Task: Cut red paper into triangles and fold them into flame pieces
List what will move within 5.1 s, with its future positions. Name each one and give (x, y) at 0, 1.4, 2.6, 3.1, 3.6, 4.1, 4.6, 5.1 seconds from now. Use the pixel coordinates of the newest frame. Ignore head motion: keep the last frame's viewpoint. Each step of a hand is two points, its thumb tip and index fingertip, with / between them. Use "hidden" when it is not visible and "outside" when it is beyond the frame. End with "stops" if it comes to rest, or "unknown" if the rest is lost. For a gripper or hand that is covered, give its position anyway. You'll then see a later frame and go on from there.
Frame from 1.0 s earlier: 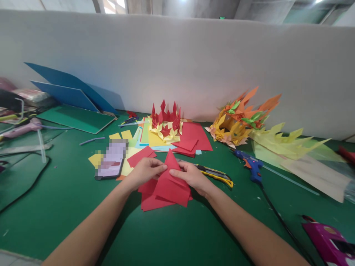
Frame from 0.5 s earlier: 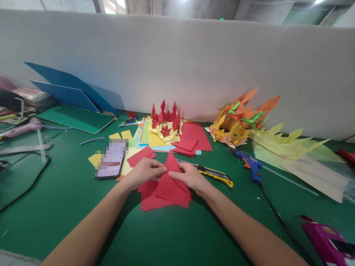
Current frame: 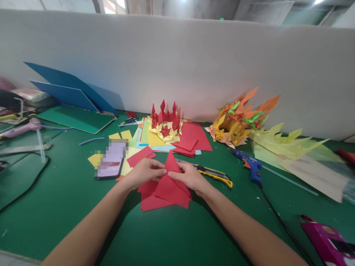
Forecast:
folded red paper: (172, 183) (173, 182) (174, 195) (173, 198) (171, 192) (167, 187) stops
left hand: (169, 172)/(167, 174) (170, 174)/(168, 173) (171, 181)/(174, 177) (170, 185)/(177, 181) (165, 179)/(172, 172) (159, 174)/(166, 167) (159, 174)/(165, 169) (159, 175)/(166, 166)
right hand: (166, 174)/(165, 170) (166, 175)/(166, 172) (173, 162)/(175, 167) (173, 164)/(178, 167) (172, 165)/(173, 162) (171, 175)/(164, 171) (170, 178)/(164, 171) (171, 179)/(165, 172)

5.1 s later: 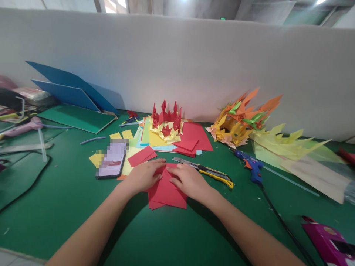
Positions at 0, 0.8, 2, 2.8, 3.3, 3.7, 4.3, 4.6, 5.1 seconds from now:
folded red paper: (168, 187) (168, 187) (171, 183) (171, 171) (168, 174) stops
left hand: (159, 174)/(167, 165) (163, 175)/(170, 169) (166, 170)/(167, 174) (158, 155)/(159, 158) (161, 153)/(163, 159) (158, 168)/(165, 168) (162, 170)/(168, 172) (162, 173)/(168, 174) (167, 177)/(162, 179)
right hand: (171, 178)/(166, 171) (172, 178)/(168, 172) (177, 179)/(187, 190) (178, 175)/(191, 169) (185, 170)/(180, 165) (177, 181)/(168, 184) (173, 186)/(168, 188) (172, 181)/(172, 185) (170, 175)/(173, 178)

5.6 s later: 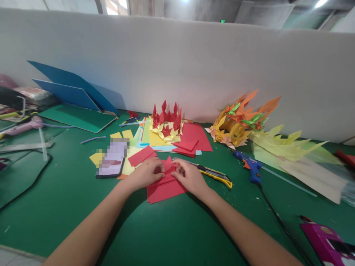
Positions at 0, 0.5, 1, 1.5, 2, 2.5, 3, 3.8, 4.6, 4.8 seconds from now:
folded red paper: (168, 173) (168, 173) (168, 172) (170, 169) (172, 166) (172, 166) (171, 173) stops
right hand: (173, 174)/(170, 166) (173, 175)/(171, 169) (175, 179)/(169, 183) (169, 187)/(163, 185) (162, 195)/(155, 188) (158, 197)/(152, 189) (178, 182)/(181, 190) (174, 184)/(170, 185) stops

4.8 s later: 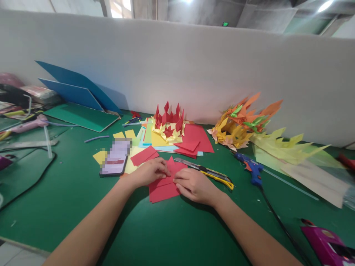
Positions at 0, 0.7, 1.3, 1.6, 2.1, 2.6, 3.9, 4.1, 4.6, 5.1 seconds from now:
yellow and black utility knife: (214, 176) (214, 176) (210, 172) (206, 173) (209, 174) (207, 176) (203, 181) (203, 182) (209, 179) (199, 185)
left hand: (164, 176)/(169, 178) (164, 175)/(167, 178) (167, 186)/(170, 175) (168, 188)/(167, 181) (165, 172)/(169, 177) (160, 172)/(171, 175) (162, 173)/(170, 177) (162, 173)/(170, 176) (154, 177)/(168, 179) (154, 176)/(170, 178)
right hand: (177, 185)/(172, 186) (169, 188)/(168, 191) (200, 169)/(194, 164) (197, 171)/(190, 166) (191, 175)/(182, 174) (187, 178)/(179, 177) (188, 184)/(180, 184) (188, 186)/(180, 185) (192, 180)/(184, 179) (181, 185)/(174, 184)

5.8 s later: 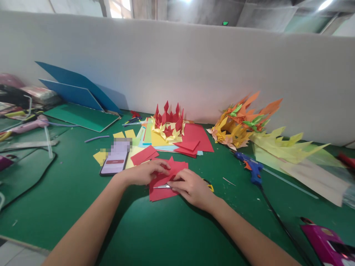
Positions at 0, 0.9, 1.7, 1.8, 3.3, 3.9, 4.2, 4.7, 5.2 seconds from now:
folded red paper: (174, 168) (170, 172) (172, 172) (167, 167) (192, 148) stops
red paper sheet: (164, 192) (164, 192) (164, 192) (164, 192) (164, 192) (173, 166) (173, 165) (175, 164) (176, 188)
yellow and black utility knife: (191, 185) (205, 173) (214, 178) stops
left hand: (152, 176)/(170, 177) (169, 182)/(168, 172) (168, 181)/(171, 175) (163, 169)/(163, 160) (166, 170)/(168, 159) (166, 162)/(164, 157) (163, 154)/(158, 146) (165, 155)/(162, 154) (171, 163)/(169, 158)
right hand: (173, 187)/(167, 186) (196, 169)/(188, 165) (180, 168)/(170, 159) (177, 168)/(168, 160) (173, 175)/(174, 167) (186, 162)/(188, 150) (189, 159)/(190, 149) (194, 158)/(191, 155) (179, 169)/(177, 166)

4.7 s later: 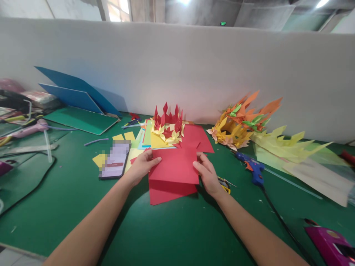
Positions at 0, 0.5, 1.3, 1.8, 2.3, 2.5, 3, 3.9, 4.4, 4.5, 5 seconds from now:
red paper sheet: (175, 166) (176, 191) (174, 184) (170, 184) (178, 189) (178, 188) stops
left hand: (164, 157)/(162, 156) (170, 166)/(168, 160) (167, 160)/(157, 157) (168, 161)/(164, 158) (175, 171)/(169, 161) (175, 174)/(169, 163) (174, 180)/(172, 169) (174, 181)/(173, 173) (174, 175)/(171, 174) stops
right hand: (194, 160)/(191, 157) (179, 171)/(177, 168) (182, 170)/(172, 161) (171, 184)/(165, 170) (173, 175)/(170, 176) (174, 172)/(171, 172) stops

